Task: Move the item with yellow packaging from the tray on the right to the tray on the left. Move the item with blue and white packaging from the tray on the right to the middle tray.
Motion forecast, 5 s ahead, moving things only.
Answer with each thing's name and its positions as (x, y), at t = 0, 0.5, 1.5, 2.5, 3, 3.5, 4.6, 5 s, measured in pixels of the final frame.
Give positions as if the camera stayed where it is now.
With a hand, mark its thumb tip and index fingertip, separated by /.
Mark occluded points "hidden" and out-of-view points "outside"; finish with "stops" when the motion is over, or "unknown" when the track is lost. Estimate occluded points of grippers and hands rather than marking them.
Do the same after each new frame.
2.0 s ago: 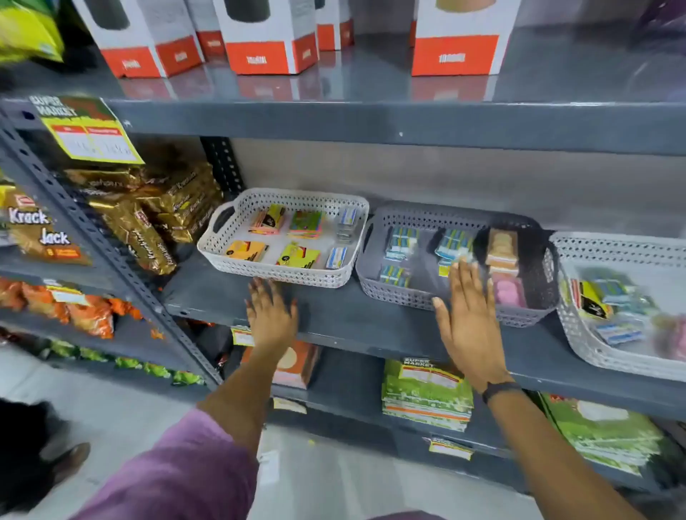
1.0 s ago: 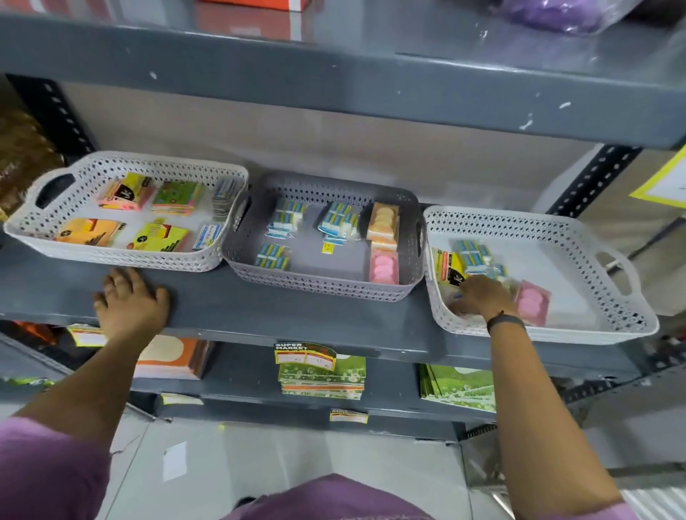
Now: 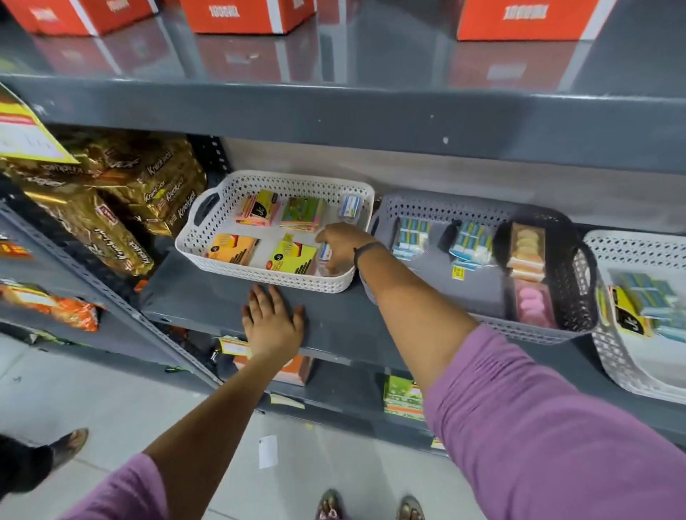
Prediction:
yellow and black packet: (629, 311) (629, 311) (635, 262) (281, 259) (295, 256) stops
clear box with pink contents: outside outside outside outside outside outside (526, 289) (540, 297)
left hand: (297, 307)/(268, 286) (298, 307)/(269, 287) (295, 307)/(266, 288) (295, 313)/(268, 288) (297, 315)/(269, 291) (480, 380)/(433, 352) (466, 372)/(436, 344) (465, 371)/(436, 344)
right hand: (330, 269)/(321, 242) (526, 262)/(514, 240) (629, 291)/(634, 241) (283, 270)/(281, 247) (381, 266)/(378, 247) (655, 328)/(652, 310) (520, 297)/(539, 266) (653, 260)/(664, 255)

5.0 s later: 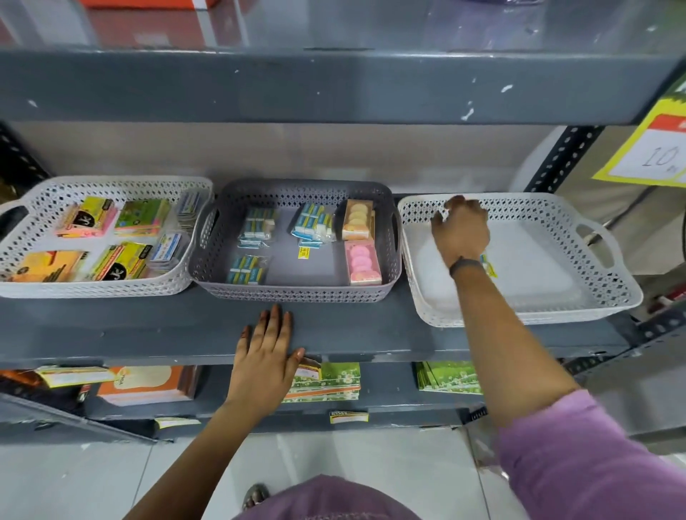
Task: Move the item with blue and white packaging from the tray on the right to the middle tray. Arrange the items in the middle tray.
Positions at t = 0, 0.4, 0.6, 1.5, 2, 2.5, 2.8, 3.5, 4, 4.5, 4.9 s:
blue and white striped pack: (455, 239) (451, 239) (425, 199) (308, 272) (308, 272) (308, 272) hidden hidden hidden hidden hidden
blue and white striped pack: (467, 262) (467, 262) (467, 262) (467, 262) (454, 274) (357, 216) (296, 257) (303, 268) stops
left hand: (300, 342)/(283, 324) (295, 344)/(283, 321) (296, 343)/(282, 319) (297, 344)/(283, 319) (298, 344)/(283, 319) (296, 344)/(282, 322) (295, 346)/(281, 324) (294, 244)/(297, 259) (294, 239)/(294, 251) (307, 216)/(317, 232) (350, 225)/(362, 253)
right hand: (439, 214)/(449, 209) (446, 243)/(472, 225) (411, 202)/(441, 188) (386, 198)/(394, 199) (442, 268)/(458, 249) (332, 231)/(358, 221) (275, 275)/(313, 253) (321, 259)/(330, 258) (320, 256)/(327, 258) (364, 214)/(366, 209) (362, 223)/(354, 228)

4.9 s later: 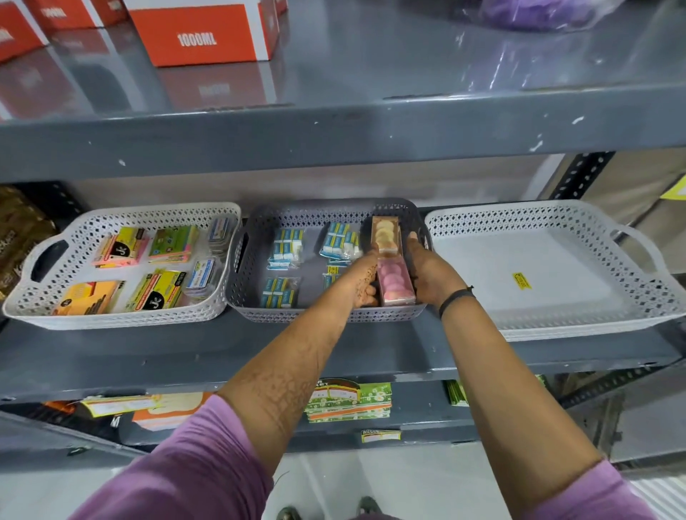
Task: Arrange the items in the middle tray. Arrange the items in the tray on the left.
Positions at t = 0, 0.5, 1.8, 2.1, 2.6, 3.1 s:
small clear box with blue-white label: (202, 273) (202, 273) (131, 269) (113, 265) outside outside
clear box with pink contents: (394, 279) (395, 279) (342, 276) stops
left hand: (382, 244)/(393, 271) (385, 230)/(395, 270) (171, 246)/(202, 271) (176, 244)/(207, 272) (90, 231)/(127, 254) (116, 249)/(125, 280)
right hand: (394, 242)/(385, 246) (412, 227)/(390, 250) (183, 241)/(190, 252) (185, 238)/(202, 251) (151, 228)/(152, 238) (135, 246)/(169, 258)

